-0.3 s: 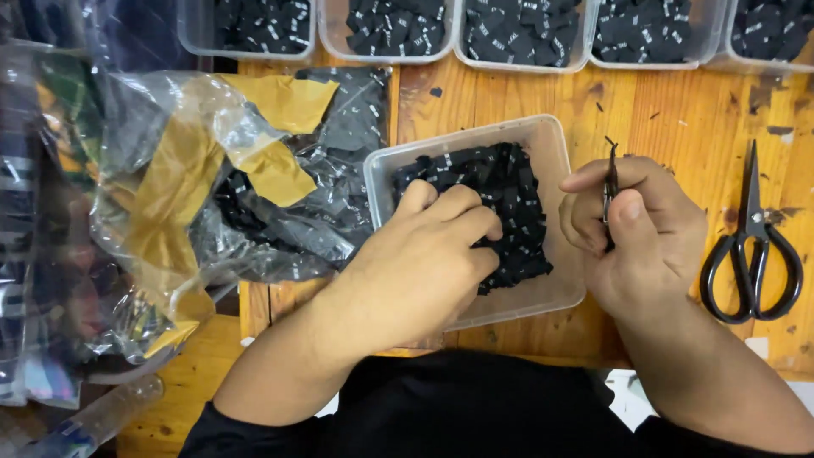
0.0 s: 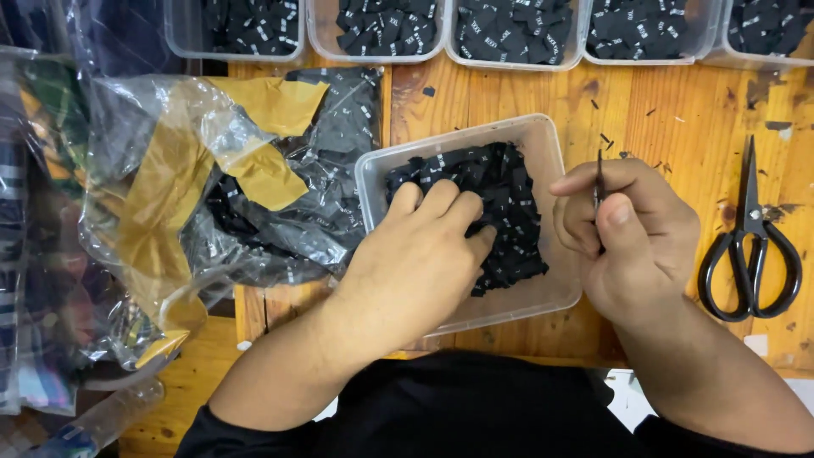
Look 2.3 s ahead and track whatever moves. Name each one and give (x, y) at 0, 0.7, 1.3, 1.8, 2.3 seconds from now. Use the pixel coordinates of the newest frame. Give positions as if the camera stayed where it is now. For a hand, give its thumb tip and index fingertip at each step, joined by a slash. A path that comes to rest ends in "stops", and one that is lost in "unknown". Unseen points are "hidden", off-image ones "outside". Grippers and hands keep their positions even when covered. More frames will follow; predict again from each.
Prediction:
small black thread snips: (599, 201) (587, 210) (555, 220) stops
small black fabric size label: hidden (431, 244) (489, 225) stops
left hand: (467, 243)/(477, 239) (477, 236)/(494, 203) (466, 234)/(490, 179) (460, 241)/(492, 187) (469, 236)/(480, 225)
right hand: (613, 204)/(568, 186) (570, 230)/(544, 198) (507, 234)/(515, 209) (524, 215)/(525, 210) (525, 216)/(526, 216)

